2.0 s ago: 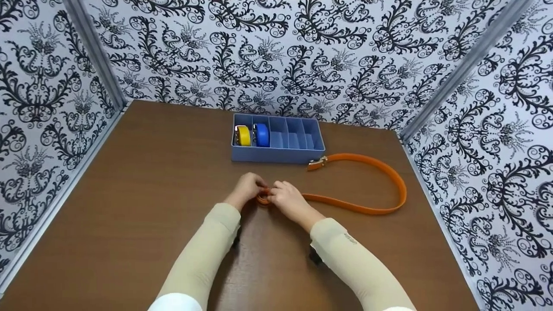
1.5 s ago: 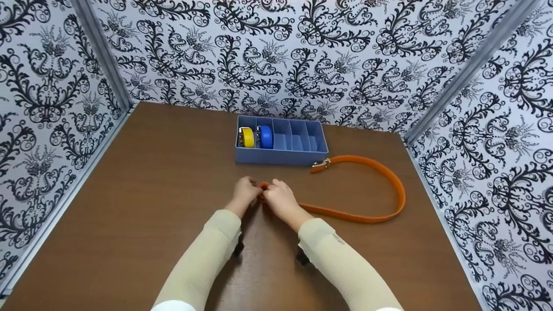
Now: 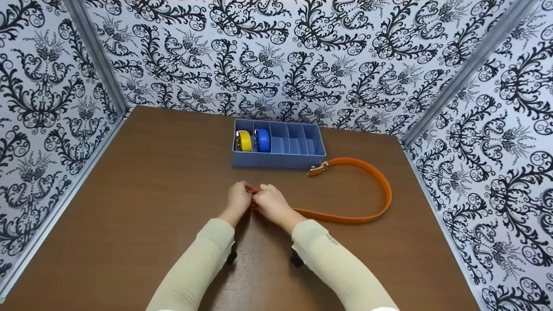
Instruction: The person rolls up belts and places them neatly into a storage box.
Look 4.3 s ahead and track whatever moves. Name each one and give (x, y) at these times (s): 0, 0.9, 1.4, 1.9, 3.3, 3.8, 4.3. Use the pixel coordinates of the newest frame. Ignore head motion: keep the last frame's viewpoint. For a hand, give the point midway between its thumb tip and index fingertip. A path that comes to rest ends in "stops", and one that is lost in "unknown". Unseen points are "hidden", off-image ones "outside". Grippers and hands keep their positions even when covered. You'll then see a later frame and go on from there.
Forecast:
orange belt: (254, 192) (259, 206) (260, 192) (264, 206) (265, 207) (263, 204) (262, 190)
left hand: (254, 194) (263, 198) (260, 194) (264, 197) (266, 197) (266, 193) (260, 192)
right hand: (258, 208) (264, 209) (264, 208) (267, 209) (272, 207) (268, 205) (262, 206)

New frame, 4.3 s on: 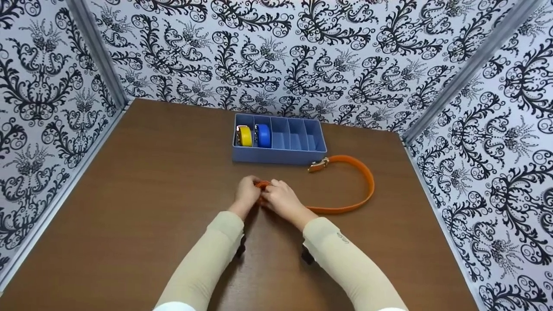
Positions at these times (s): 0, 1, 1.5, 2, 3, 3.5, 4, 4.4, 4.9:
orange belt: (263, 186) (263, 200) (264, 187) (266, 200) (267, 188) (268, 199) (265, 184) (266, 190) (267, 200)
right hand: (262, 202) (267, 204) (263, 204) (273, 202) (266, 203) (276, 199) (269, 197) (268, 205) (272, 204)

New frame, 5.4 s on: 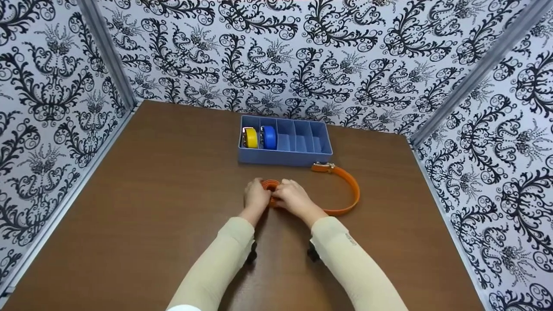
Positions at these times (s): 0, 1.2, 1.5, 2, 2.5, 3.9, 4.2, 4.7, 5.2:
orange belt: (270, 187) (270, 202) (268, 190) (268, 191) (271, 208) (272, 206) (272, 206) (269, 189) (270, 190)

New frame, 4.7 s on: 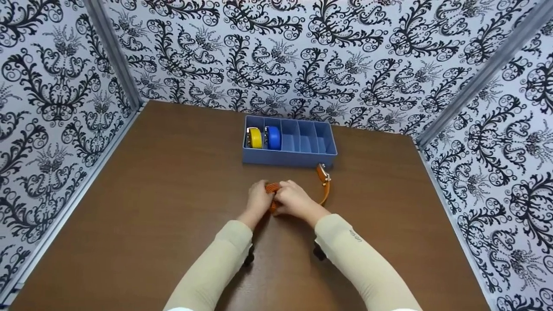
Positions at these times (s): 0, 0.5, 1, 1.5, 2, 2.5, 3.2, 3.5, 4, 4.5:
orange belt: (273, 189) (273, 191) (276, 208) (274, 203) (276, 191) (280, 208) (278, 191) (280, 192) (282, 205) (282, 190)
right hand: (278, 212) (275, 214) (282, 209) (283, 209) (283, 211) (287, 212) stops

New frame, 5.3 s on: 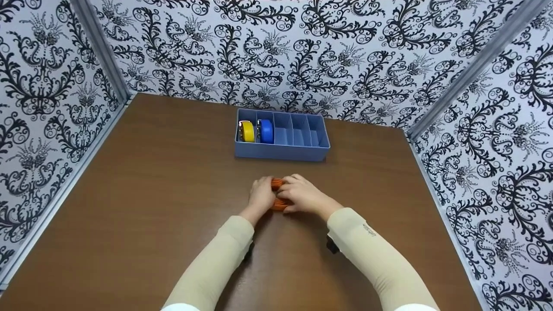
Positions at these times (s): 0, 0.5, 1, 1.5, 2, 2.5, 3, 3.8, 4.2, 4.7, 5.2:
orange belt: (278, 199) (275, 198) (275, 196) (275, 195) (278, 186) (282, 184) (284, 183) (285, 161) (288, 141) (287, 126) (286, 125)
left hand: (274, 187) (274, 186) (275, 203) (273, 201) (277, 193) (282, 188) (284, 187) (285, 167) (288, 146) (285, 133) (286, 130)
right hand: (283, 208) (280, 207) (280, 206) (280, 195) (286, 178) (290, 175) (290, 174) (296, 167) (294, 152) (293, 137) (293, 133)

